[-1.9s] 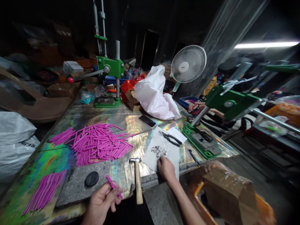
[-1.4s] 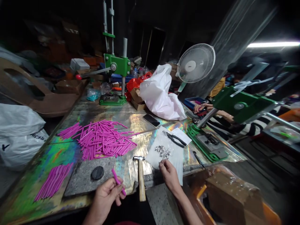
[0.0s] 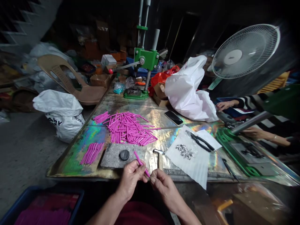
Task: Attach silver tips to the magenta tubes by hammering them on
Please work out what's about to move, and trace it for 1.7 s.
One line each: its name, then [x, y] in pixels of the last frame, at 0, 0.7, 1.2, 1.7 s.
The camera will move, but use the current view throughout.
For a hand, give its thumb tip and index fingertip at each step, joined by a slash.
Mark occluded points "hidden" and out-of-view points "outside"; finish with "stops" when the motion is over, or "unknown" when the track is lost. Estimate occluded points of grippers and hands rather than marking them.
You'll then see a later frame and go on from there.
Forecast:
magenta tube: [142, 164] [140, 164] [113, 149] [115, 151]
small silver tip: [150, 177] [148, 174] [121, 154] [121, 155]
left hand: [147, 165]/[146, 168] [144, 163]/[143, 166] [118, 149]/[117, 151] [117, 152]/[119, 155]
right hand: [151, 176]/[156, 184] [150, 172]/[153, 177] [154, 172]/[156, 180] [156, 173]/[158, 181]

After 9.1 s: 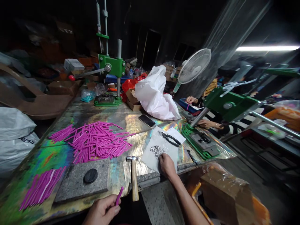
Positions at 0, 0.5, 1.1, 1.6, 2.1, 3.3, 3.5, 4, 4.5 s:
wooden-handled hammer: [134, 176] [134, 176] [134, 176] [134, 176] [134, 176] [133, 174] [133, 174] [136, 174] [111, 174]
magenta tube: [118, 199] [117, 195] [111, 183] [105, 184] [108, 185] [73, 177] [72, 178] [83, 177] [85, 177]
small silver tip: hidden [160, 157] [130, 183] [119, 195] [119, 196] [83, 182] [83, 182] hidden hidden
left hand: [120, 206]/[120, 208] [121, 202]/[119, 210] [117, 183]/[118, 183] [111, 183]/[113, 183] [113, 184]/[114, 187] [79, 175]/[80, 178] [79, 176]/[79, 179] [85, 179]/[89, 181] [84, 179]/[89, 184]
right hand: [159, 156]/[160, 158] [160, 157]/[160, 161] [131, 184]/[131, 186] [121, 194]/[123, 194] [120, 195]/[124, 193] [133, 183]/[135, 177] [133, 184]/[135, 176] [135, 179]/[135, 169] [115, 191]/[113, 171]

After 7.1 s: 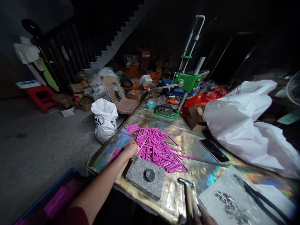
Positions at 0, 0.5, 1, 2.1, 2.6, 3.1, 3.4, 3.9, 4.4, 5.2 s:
magenta tube: hidden hidden [146, 169] [170, 214] [170, 210] [172, 209] [175, 208] [173, 210] [166, 193] [166, 194]
small silver tip: hidden hidden hidden hidden [233, 206] [200, 210] [184, 210] [178, 214] stops
left hand: [140, 151]/[139, 147] [140, 149]/[138, 150] [138, 171]/[139, 177] [172, 224]/outside [173, 219]/outside [178, 217]/[176, 222] [183, 215]/[180, 219] [183, 217]/[177, 223] [173, 197]/[170, 195] [173, 199]/[171, 199]

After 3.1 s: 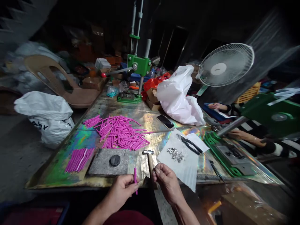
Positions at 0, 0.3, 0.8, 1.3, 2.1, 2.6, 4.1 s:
magenta tube: [136, 181] [137, 179] [135, 182] [127, 172] [128, 173] [128, 172] [104, 157]
small silver tip: [154, 170] [143, 176] [140, 182] [139, 184] [139, 183] [139, 181] [111, 162]
left hand: [140, 184]/[139, 189] [142, 181]/[142, 185] [142, 182]/[139, 189] [133, 172]/[132, 171] [133, 173]/[133, 174] [133, 173]/[133, 174] [107, 158]/[109, 160]
right hand: [156, 168]/[157, 173] [144, 177]/[146, 183] [141, 180]/[142, 188] [139, 182]/[143, 192] [140, 182]/[143, 191] [139, 178]/[140, 187] [149, 179]/[150, 187]

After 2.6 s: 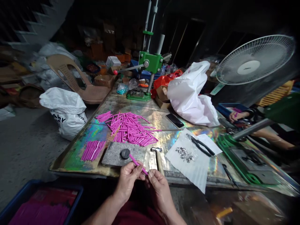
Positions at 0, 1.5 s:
magenta tube: [138, 165] [116, 149]
small silver tip: [148, 174] [122, 154]
left hand: [143, 166]/[143, 167] [119, 151]/[120, 152]
right hand: [149, 172]/[149, 180] [158, 173]/[158, 181]

